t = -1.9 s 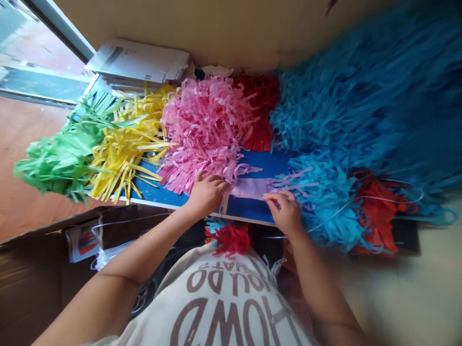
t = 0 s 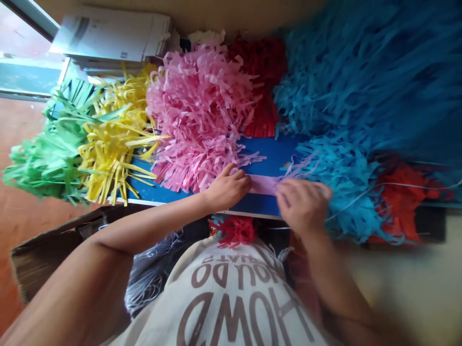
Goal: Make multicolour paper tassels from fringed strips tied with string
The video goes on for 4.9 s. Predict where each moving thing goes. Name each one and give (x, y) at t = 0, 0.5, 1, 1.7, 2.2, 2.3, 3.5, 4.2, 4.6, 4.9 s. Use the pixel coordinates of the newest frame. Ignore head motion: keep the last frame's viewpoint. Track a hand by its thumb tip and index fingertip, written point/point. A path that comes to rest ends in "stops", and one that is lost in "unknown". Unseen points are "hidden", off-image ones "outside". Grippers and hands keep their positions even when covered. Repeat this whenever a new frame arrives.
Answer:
pink fringed paper strip: (263, 185) (260, 179) (255, 179) (255, 184) (255, 183) (256, 182) (258, 180) (258, 180) (256, 179) (257, 183)
left hand: (247, 188)/(248, 188) (247, 192)/(247, 189) (245, 187)/(243, 187) (242, 178)/(235, 183) (242, 180)/(234, 184) (240, 178)/(237, 178) (242, 178)/(238, 179) (252, 182)/(248, 183) (252, 180)/(249, 182) (244, 184)/(244, 184)
right hand: (276, 189)/(276, 185) (265, 186)/(265, 190) (259, 185)/(259, 186) (268, 182)/(275, 189) (268, 179)/(275, 187) (270, 178)/(276, 182) (274, 179)/(275, 184) (268, 180)/(267, 185) (263, 179)/(262, 184) (270, 183)/(271, 186)

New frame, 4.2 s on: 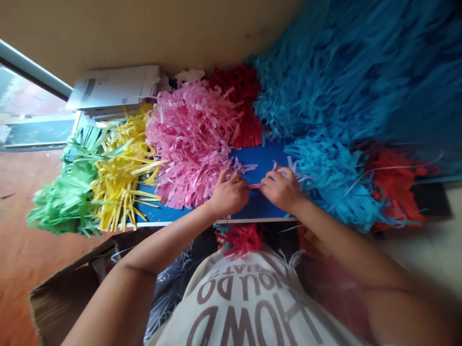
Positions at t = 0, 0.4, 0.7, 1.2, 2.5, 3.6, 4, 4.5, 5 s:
pink fringed paper strip: (254, 186) (252, 186) (254, 190) (254, 191) (257, 252) (222, 218) (219, 225) (228, 230) (235, 231)
left hand: (248, 190)/(246, 191) (248, 187)/(246, 190) (242, 192)/(242, 193) (241, 192)/(237, 193) (235, 235)/(246, 231) (221, 187)/(226, 195) (232, 203)/(235, 205) (243, 215)/(245, 213) (247, 221)/(247, 219)
right hand: (263, 185)/(263, 191) (258, 185)/(259, 190) (266, 188)/(268, 191) (269, 186)/(272, 190) (244, 239)/(244, 235) (251, 135)/(249, 136) (242, 196)/(240, 188) (252, 214)/(256, 207) (254, 217)/(255, 216)

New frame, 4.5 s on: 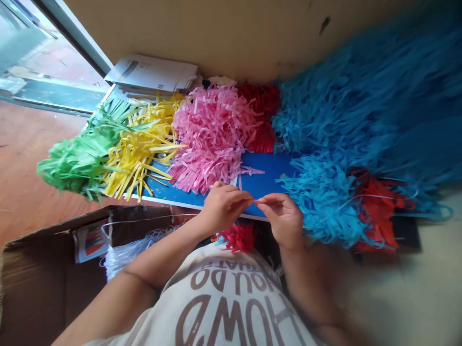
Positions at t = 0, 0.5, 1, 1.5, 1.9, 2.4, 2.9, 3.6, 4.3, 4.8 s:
pink fringed paper strip: (235, 213) (242, 216) (245, 210) (258, 215) (237, 223) (242, 223) (242, 229) (237, 227) (238, 232) (228, 230)
white string: (345, 205) (345, 205) (345, 205) (345, 205) (355, 198) (358, 192) (262, 202) (263, 203) (271, 204) (233, 211)
left hand: (252, 202)/(252, 202) (255, 206)/(252, 207) (259, 211)/(254, 204) (274, 207)/(276, 209) (271, 213)/(276, 214) (273, 207)/(269, 207) (258, 203)/(251, 200) (259, 212)/(254, 208) (263, 222)/(263, 212) (252, 243)/(249, 242)
right hand: (258, 203)/(263, 199) (259, 207)/(260, 206) (263, 207)/(264, 204) (279, 209)/(280, 206) (377, 194)/(373, 194) (424, 181)/(419, 180) (267, 207)/(263, 212) (263, 207)/(261, 212) (275, 212)/(272, 217) unknown

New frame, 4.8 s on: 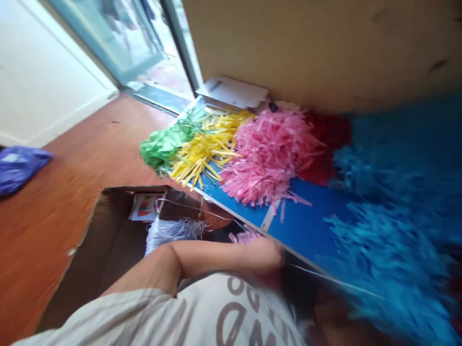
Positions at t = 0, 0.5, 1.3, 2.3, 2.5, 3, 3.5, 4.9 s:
yellow fringed paper strip: hidden hidden hidden (204, 154) (204, 153) (204, 155) (203, 152) (323, 214)
white string: (263, 227) (226, 219) stops
left hand: (277, 271)/(274, 268) (216, 151)/(210, 145) (205, 149)/(208, 150) (210, 150)/(206, 148) (211, 148)/(206, 147) (206, 146)/(207, 147) (203, 141)/(206, 137) (297, 214)/(306, 213)

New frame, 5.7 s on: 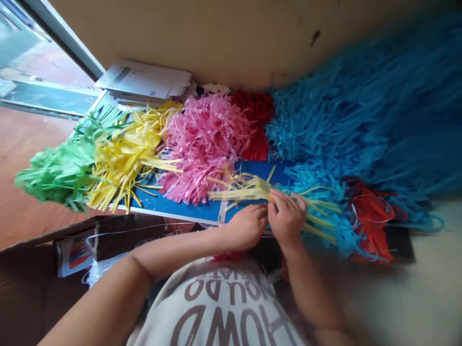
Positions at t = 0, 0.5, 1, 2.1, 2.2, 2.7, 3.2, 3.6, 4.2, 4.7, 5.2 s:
yellow fringed paper strip: (258, 189) (249, 198) (249, 200) (255, 199) (254, 197) (251, 197) (252, 197) stops
left hand: (263, 225)/(267, 222) (192, 216)/(197, 212) (236, 208)/(239, 209) (243, 201)/(242, 202) (241, 202)/(239, 203) (239, 197)/(239, 201) (240, 191)/(234, 197) (242, 188)/(234, 195) (243, 188)/(245, 187) (248, 195)/(245, 195) (240, 196)/(240, 196)
right hand: (275, 200)/(269, 196) (248, 210)/(242, 208) (259, 212)/(255, 213) (266, 198)/(268, 197) (255, 208)/(255, 207) (260, 203)/(259, 204) (266, 194)/(270, 202) (266, 194)/(270, 202) (271, 193)/(272, 190) (260, 194)/(260, 197) (268, 200)/(269, 204)

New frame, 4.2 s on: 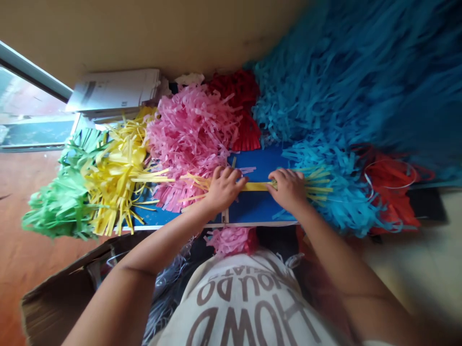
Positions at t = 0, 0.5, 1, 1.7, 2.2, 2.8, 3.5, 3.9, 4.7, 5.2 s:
yellow fringed paper strip: (257, 186) (254, 187) (256, 190) (256, 190) (256, 190) (255, 192) (257, 190) (255, 186) (242, 244) (227, 216)
left hand: (241, 182)/(243, 181) (247, 189)/(245, 189) (239, 192)/(240, 192) (238, 187)/(236, 186) (250, 189)/(246, 192) (240, 193)/(240, 192) (245, 192)/(245, 191) (251, 189)/(251, 189) (248, 223)/(251, 221) (229, 200)/(233, 200)
right hand: (271, 181)/(272, 178) (260, 186)/(261, 188) (269, 190)/(272, 193) (271, 187)/(273, 187) (259, 188)/(261, 189) (270, 191)/(273, 194) (270, 188)/(267, 190) (258, 188)/(260, 194) (252, 217)/(255, 207) (261, 165)/(259, 169)

